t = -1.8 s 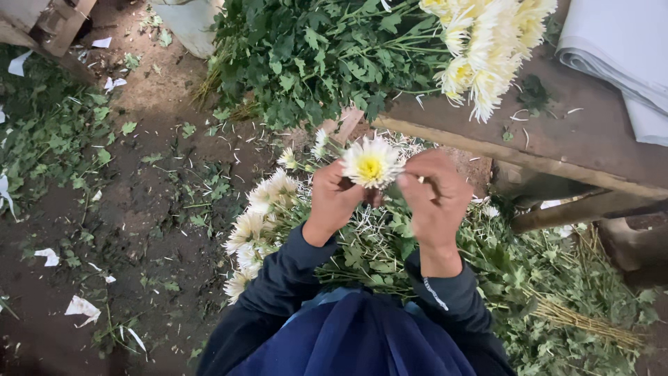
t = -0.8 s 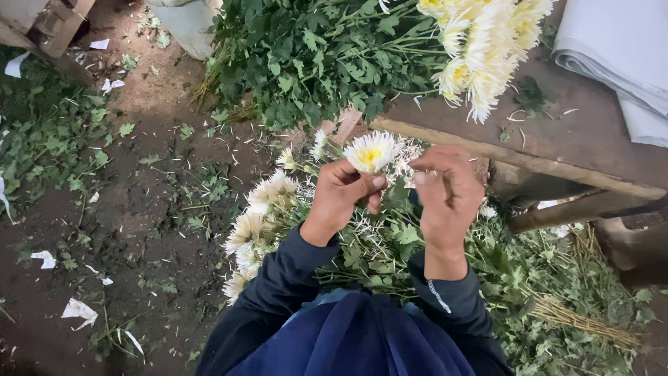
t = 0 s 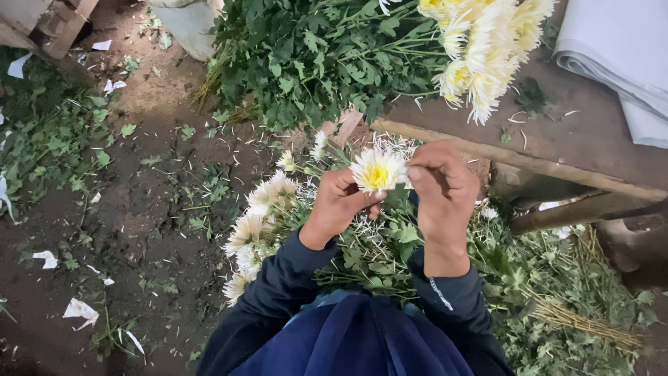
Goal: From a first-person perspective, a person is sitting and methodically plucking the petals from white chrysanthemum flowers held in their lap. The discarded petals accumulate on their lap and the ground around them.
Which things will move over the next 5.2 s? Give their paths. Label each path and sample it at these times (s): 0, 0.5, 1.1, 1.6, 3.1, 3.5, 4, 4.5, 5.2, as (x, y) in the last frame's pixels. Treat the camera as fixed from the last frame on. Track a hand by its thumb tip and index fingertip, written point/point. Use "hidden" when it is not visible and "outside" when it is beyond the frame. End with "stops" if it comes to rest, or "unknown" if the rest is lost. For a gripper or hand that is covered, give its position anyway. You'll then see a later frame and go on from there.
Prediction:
white chrysanthemum stem: (377, 172) (384, 200) (385, 209) (385, 221) (388, 227) (389, 222) (394, 221) (399, 224) (380, 195)
left hand: (383, 190)/(384, 188) (376, 189)/(384, 196) (373, 198)/(378, 204) (369, 200)/(390, 197) (373, 221)/(390, 206) (376, 216)/(392, 204) (380, 214)/(394, 205) (381, 211)/(395, 210) (367, 188)/(369, 191)
right hand: (412, 169)/(409, 163) (411, 186)/(404, 182) (438, 184)/(428, 180) (434, 186)/(426, 179) (396, 194)/(394, 194) (414, 184)/(413, 170) (386, 212)/(376, 197) (410, 206)/(402, 203) (375, 238)/(377, 236)

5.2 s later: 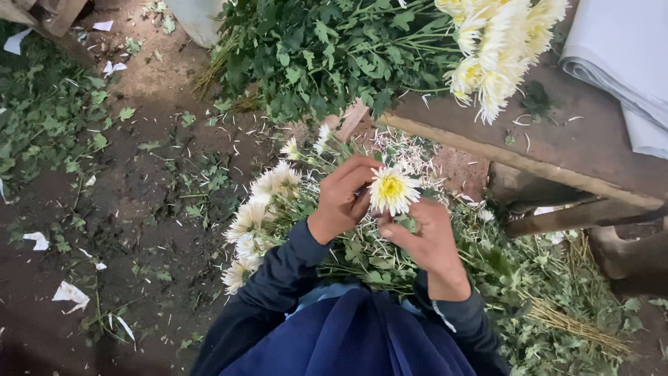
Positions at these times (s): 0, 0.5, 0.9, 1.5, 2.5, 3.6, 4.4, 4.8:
white chrysanthemum stem: (391, 188) (389, 183) (390, 190) (390, 192) (312, 104) (273, 163) (246, 120) (227, 90)
bunch of leafy white chrysanthemums: (363, 251) (363, 251) (363, 251) (363, 251) (368, 243) (375, 248) (390, 244) (409, 242)
left hand: (376, 181)/(378, 184) (375, 175)/(375, 181) (375, 180)/(375, 186) (369, 182)/(374, 189) (317, 119)/(320, 118) (350, 203)/(356, 190) (378, 259)/(386, 254) (405, 251)/(403, 255)
right hand: (383, 231)/(385, 229) (381, 234)/(375, 242) (409, 216)/(400, 226) (434, 214)/(419, 211) (423, 235)/(427, 199) (426, 262)/(424, 239) (467, 248)/(465, 237) (510, 256)/(509, 245)

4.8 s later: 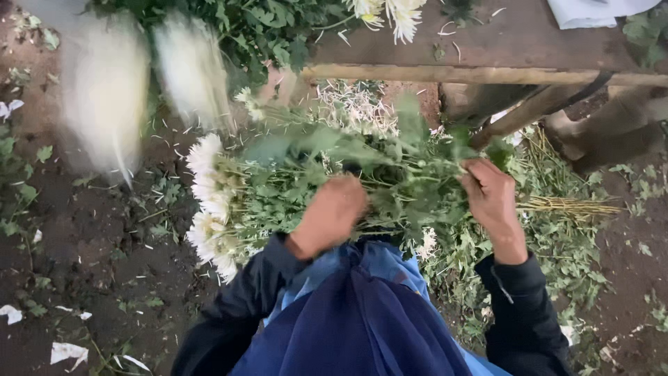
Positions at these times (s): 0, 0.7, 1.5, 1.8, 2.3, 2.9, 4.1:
white chrysanthemum stem: (104, 94) (169, 325) (199, 323) (461, 156) (386, 54) hidden hidden
white chrysanthemum stem: hidden hidden hidden hidden hidden (197, 52) (291, 143)
bunch of leafy white chrysanthemums: (365, 193) (361, 191) (337, 199) (337, 199) (359, 226) (332, 220) (332, 220)
left hand: (362, 203)/(363, 207) (336, 153)/(338, 159) (290, 322)/(289, 311) (371, 217)/(381, 198) (360, 214)/(339, 215) (203, 69)/(210, 62) (284, 135)/(285, 115)
right hand: (463, 174)/(459, 164) (430, 188)/(423, 178) (449, 180)/(446, 175) (481, 167)/(480, 163) (483, 179)/(477, 167) (446, 187)/(443, 181) (345, 89)/(331, 99)

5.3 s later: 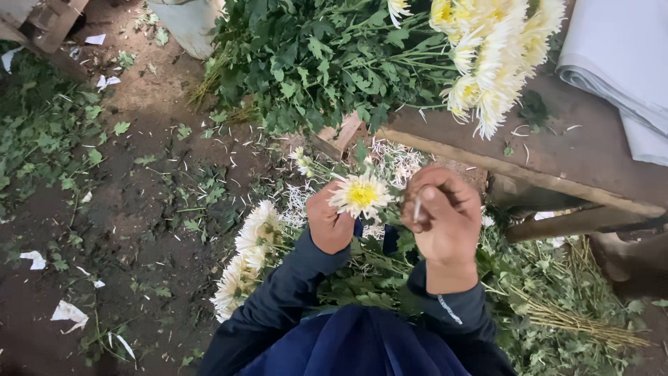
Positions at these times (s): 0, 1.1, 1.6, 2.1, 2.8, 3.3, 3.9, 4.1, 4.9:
white chrysanthemum stem: (361, 194) (377, 207) (377, 209) (377, 207) (380, 194) (384, 185) (392, 179) stops
left hand: (365, 206)/(367, 182) (370, 217)/(370, 188) (365, 207)/(374, 193) (363, 200)/(375, 192) (369, 190)/(376, 183) (374, 185)/(377, 181) (380, 185)/(380, 179) (383, 187)/(380, 183) (374, 174)/(377, 184)
right hand: (422, 188)/(412, 185) (416, 204)/(412, 205) (421, 207)/(414, 203) (391, 228)/(389, 231) (392, 238)/(387, 240) (381, 234)/(377, 239) (385, 234)/(381, 241) (390, 219)/(384, 224) (403, 215)/(398, 218)

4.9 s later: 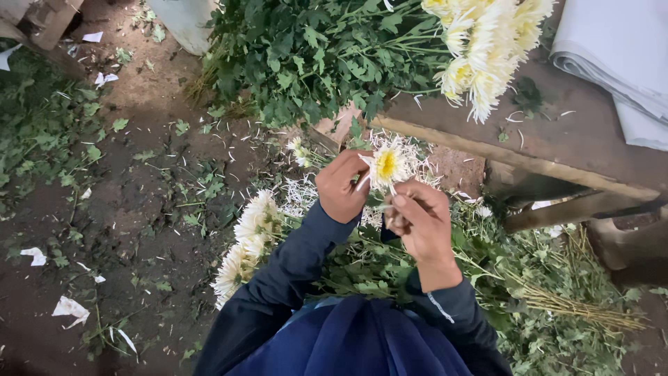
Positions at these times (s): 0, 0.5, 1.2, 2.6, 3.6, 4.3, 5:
white chrysanthemum stem: (385, 165) (399, 198) (396, 228) (396, 200) (396, 195) (389, 191) (389, 193)
left hand: (369, 159)/(372, 169) (375, 185)/(393, 185) (381, 201)/(398, 206) (380, 183)/(392, 181) (381, 179)/(390, 176) (372, 180)/(380, 176) (374, 183)/(380, 183)
right hand: (398, 199)/(393, 202) (459, 175)/(454, 172) (419, 207)/(400, 194) (415, 174)/(403, 173) (439, 145)/(422, 148) (433, 177)/(418, 168) (422, 192)/(416, 192)

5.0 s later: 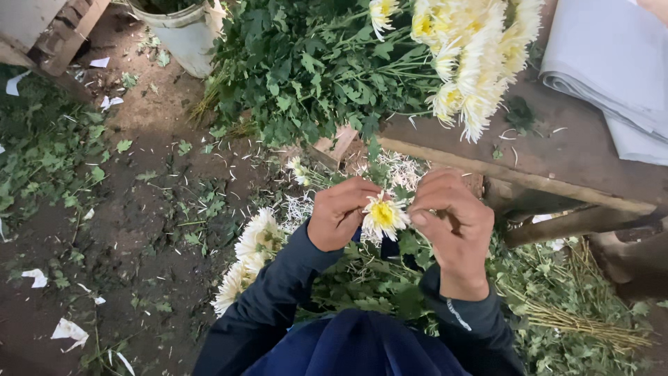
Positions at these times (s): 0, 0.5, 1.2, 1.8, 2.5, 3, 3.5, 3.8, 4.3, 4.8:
white chrysanthemum stem: (384, 214) (384, 213) (382, 215) (376, 210) (383, 211) (389, 210) (393, 199) (391, 171) stops
left hand: (370, 204)/(376, 204) (370, 201)/(375, 200) (370, 198)/(383, 199) (366, 192)/(382, 193) (370, 196)/(387, 191) (381, 196)/(390, 192) (380, 195)/(385, 188) (375, 182)/(380, 177) (382, 185)/(383, 182) (381, 184)/(382, 182)
right hand: (414, 214)/(409, 215) (413, 215)/(409, 215) (437, 220)/(430, 216) (431, 231)/(410, 227) (412, 253)/(402, 254) (392, 259)/(394, 266) (385, 263)/(379, 269) (410, 211)/(415, 200) (407, 185)/(408, 183) (397, 187)/(396, 187)

